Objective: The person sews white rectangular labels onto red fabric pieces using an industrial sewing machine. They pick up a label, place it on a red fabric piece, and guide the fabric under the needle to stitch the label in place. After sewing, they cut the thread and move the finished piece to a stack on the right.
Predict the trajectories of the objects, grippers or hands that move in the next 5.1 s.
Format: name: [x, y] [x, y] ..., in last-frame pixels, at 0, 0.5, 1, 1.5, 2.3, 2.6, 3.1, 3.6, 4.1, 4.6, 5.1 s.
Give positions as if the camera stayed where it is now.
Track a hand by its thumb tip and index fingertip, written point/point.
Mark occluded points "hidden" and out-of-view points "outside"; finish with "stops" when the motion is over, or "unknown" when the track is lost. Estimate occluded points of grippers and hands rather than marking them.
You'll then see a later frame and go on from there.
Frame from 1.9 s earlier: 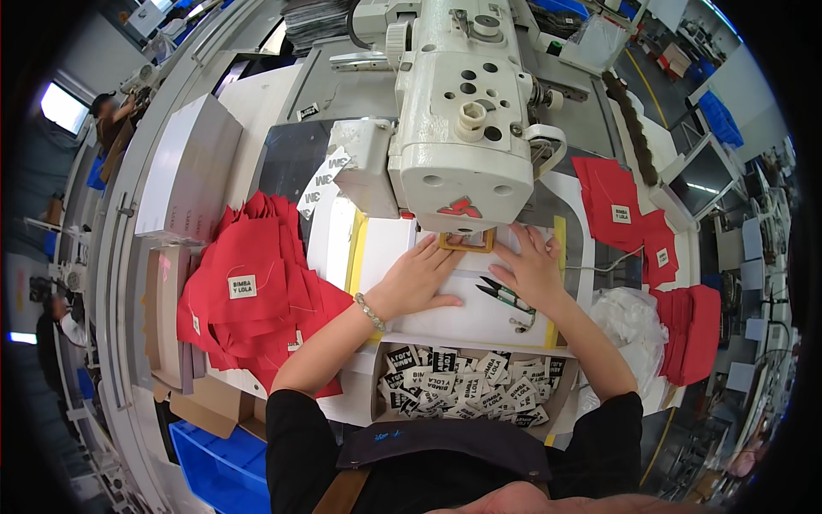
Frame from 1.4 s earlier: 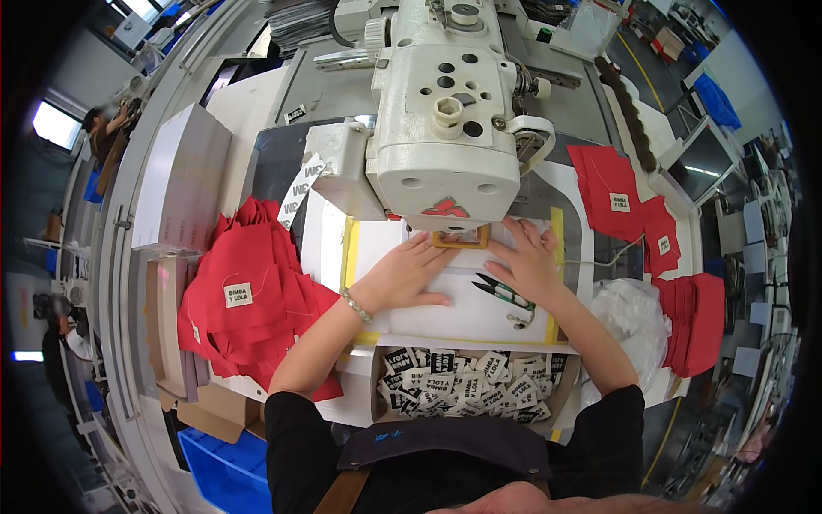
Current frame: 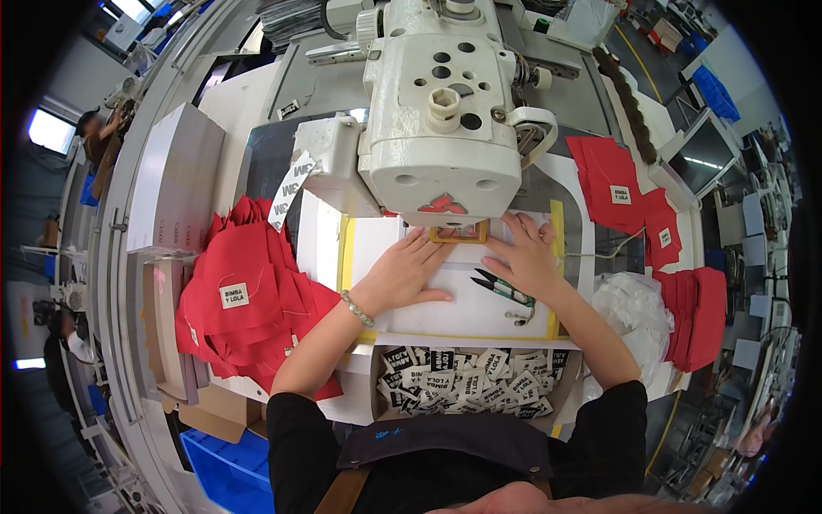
red fabric piece: [708, 317] [708, 317] [708, 317] [709, 318] [719, 286] [611, 206] [538, 222] [537, 230] [526, 235] [525, 247] [523, 238]
left hand: [450, 299]/[449, 240] [474, 293]/[455, 229] [453, 296]/[441, 230] [407, 299]/[417, 257] [438, 302]/[451, 274] [456, 290]/[472, 278] [493, 268]/[515, 264] [512, 248]/[512, 242] [484, 275]/[503, 269] [467, 286]/[482, 278] [457, 277]/[470, 269]
right hand: [487, 264]/[488, 246] [488, 264]/[487, 243] [490, 265]/[489, 241] [717, 331]/[717, 328] [725, 311]/[726, 312] [600, 229]/[605, 229] [517, 245]/[522, 241] [579, 260]/[569, 248] [565, 258]/[555, 243] [549, 300]/[543, 255] [546, 287]/[550, 224]

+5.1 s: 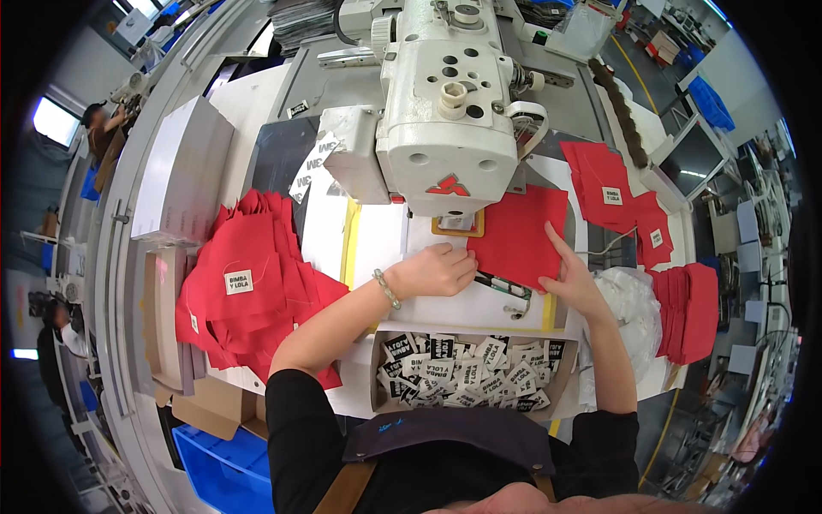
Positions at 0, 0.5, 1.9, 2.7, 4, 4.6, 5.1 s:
red fabric piece: [519, 235] [459, 237] stops
left hand: [455, 272]/[468, 264] [409, 258]/[421, 245] [416, 263]/[408, 247] [415, 264]/[405, 257] [411, 264]/[410, 251] [412, 266]/[413, 257] [412, 265]/[422, 253]
right hand: [541, 282]/[544, 222] [516, 243]/[514, 221] [501, 262]/[499, 245] [511, 261]/[500, 254] [512, 260]/[505, 254] [513, 267]/[504, 261] [508, 268]/[505, 260]

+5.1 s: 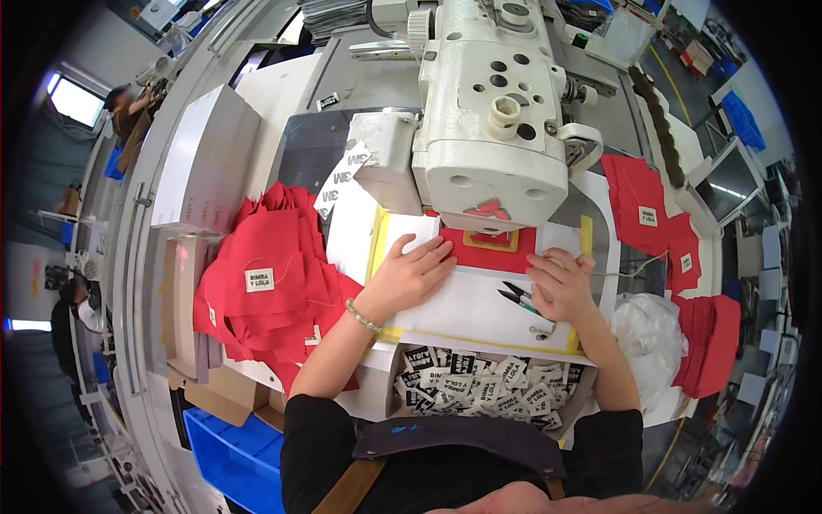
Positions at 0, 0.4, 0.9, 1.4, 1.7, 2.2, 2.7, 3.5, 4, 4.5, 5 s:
white printed label: hidden hidden hidden hidden hidden hidden hidden [509, 357] [529, 360] [497, 292] [490, 237]
left hand: [440, 273]/[450, 261] [442, 274]/[452, 260] [447, 277]/[445, 241] stops
right hand: [537, 284]/[534, 275] [533, 286]/[534, 275] [531, 287]/[534, 276] [532, 266]/[532, 249] [532, 264]/[532, 248] [534, 264]/[532, 250] [574, 321]/[569, 311] [526, 369]/[519, 362] [536, 377]/[534, 371] [511, 294]/[510, 288] [506, 253]/[500, 245]

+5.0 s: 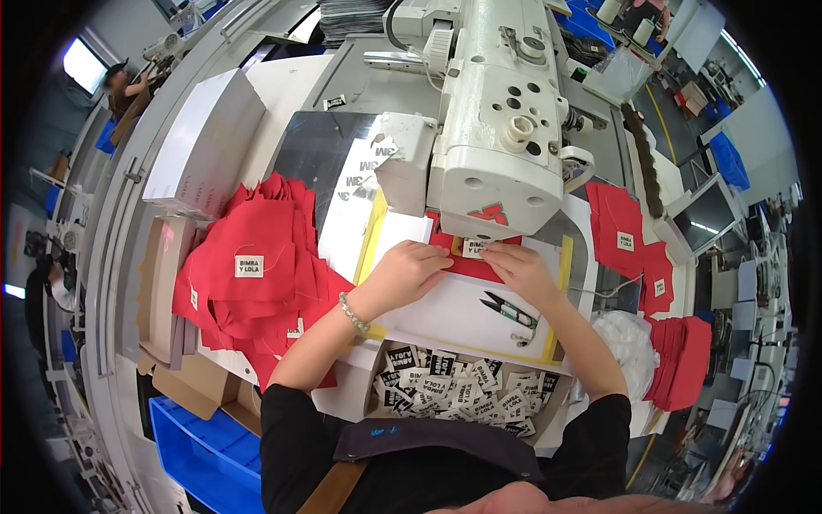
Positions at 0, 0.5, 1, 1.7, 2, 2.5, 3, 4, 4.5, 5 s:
left hand: [442, 277]/[450, 262] [453, 278]/[461, 253] [449, 273]/[453, 247] [457, 287]/[466, 267] [466, 294]/[475, 269] [470, 294]/[478, 273] [446, 272]/[443, 261] [460, 278]/[465, 250] [458, 277]/[453, 235] [462, 274]/[455, 240]
right hand: [490, 265]/[485, 256] [489, 263]/[483, 252] [490, 267]/[487, 253] [490, 285]/[486, 266] [488, 287]/[484, 257] [485, 289]/[488, 257] [474, 291]/[471, 258] [501, 270]/[490, 257] [484, 276]/[473, 259] [489, 275]/[477, 259]

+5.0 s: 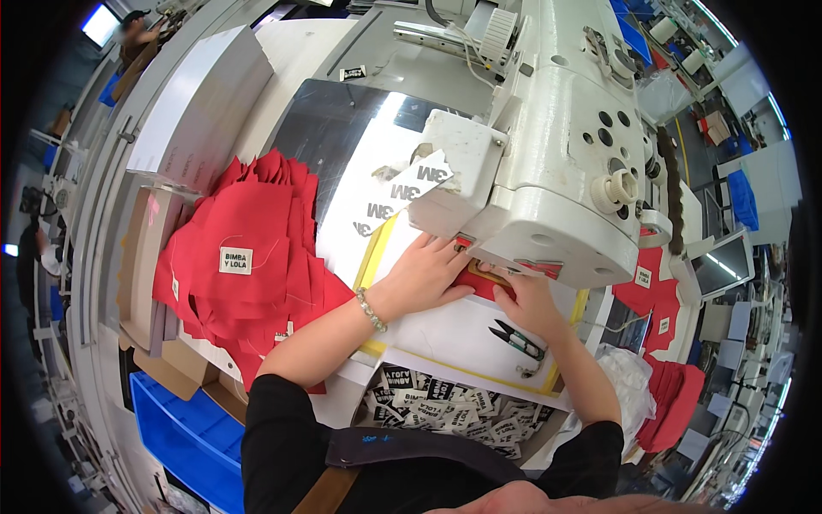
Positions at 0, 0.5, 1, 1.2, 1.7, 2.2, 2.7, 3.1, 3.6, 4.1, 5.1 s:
red fabric piece: [484, 280] [488, 282] [491, 282] [488, 281] [483, 282] [481, 282] [480, 282] [482, 281] [480, 272] [480, 263] [463, 269]
white printed label: [492, 269] [494, 268] [494, 268] [492, 267] [490, 267] [485, 265] [484, 265] [485, 265] hidden hidden [468, 255]
left hand: [474, 291]/[471, 251] [472, 290]/[467, 253] [468, 287]/[463, 248] [465, 289]/[464, 247] [468, 287]/[461, 248] [468, 285]/[462, 246] [464, 286]/[458, 252] [465, 285]/[461, 248] [459, 271]/[460, 236] [453, 257]/[453, 237] [433, 266]/[437, 237]
right hand: [500, 291]/[490, 271] [513, 290]/[507, 274] [534, 285]/[529, 277] [518, 289]/[507, 275] [504, 291]/[493, 269] [499, 295]/[491, 273] [501, 294]/[490, 274] [501, 293]/[489, 272] [500, 287]/[487, 261] [503, 278]/[489, 252] [490, 306]/[479, 279]

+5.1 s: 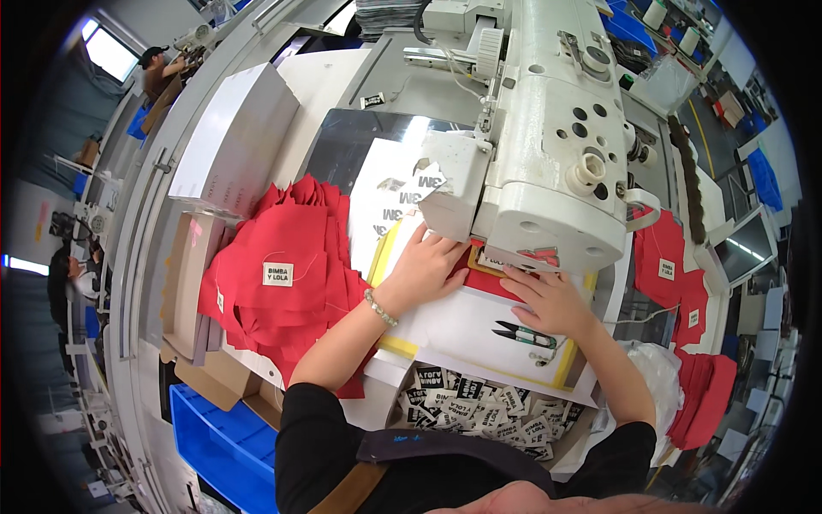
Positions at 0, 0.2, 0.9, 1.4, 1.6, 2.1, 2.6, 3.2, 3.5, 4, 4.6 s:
red fabric piece: [489, 275] [490, 277] [493, 283] [500, 285] [500, 285] [506, 286] [511, 288] [501, 285] stops
white printed label: [493, 261] [493, 262] [497, 268] [503, 268] [505, 268] [512, 272] [510, 273] [505, 269] stops
left hand: [461, 273]/[463, 246] [463, 273]/[465, 247] [465, 278]/[471, 258] [473, 272]/[485, 263] [479, 272]/[493, 266] [481, 277]/[501, 271] [492, 278]/[506, 271] [477, 276]/[489, 263] [478, 276]/[490, 264] [484, 279]/[496, 268] [478, 275]/[493, 268]
right hand: [518, 309]/[506, 283] [520, 312]/[509, 284] [519, 315]/[514, 290] [519, 312]/[516, 288] [524, 311]/[522, 285] [526, 309]/[524, 287] [524, 306]/[525, 282] [523, 305]/[522, 285] [522, 305]/[521, 282] [521, 305]/[520, 283] [518, 308]/[519, 291]

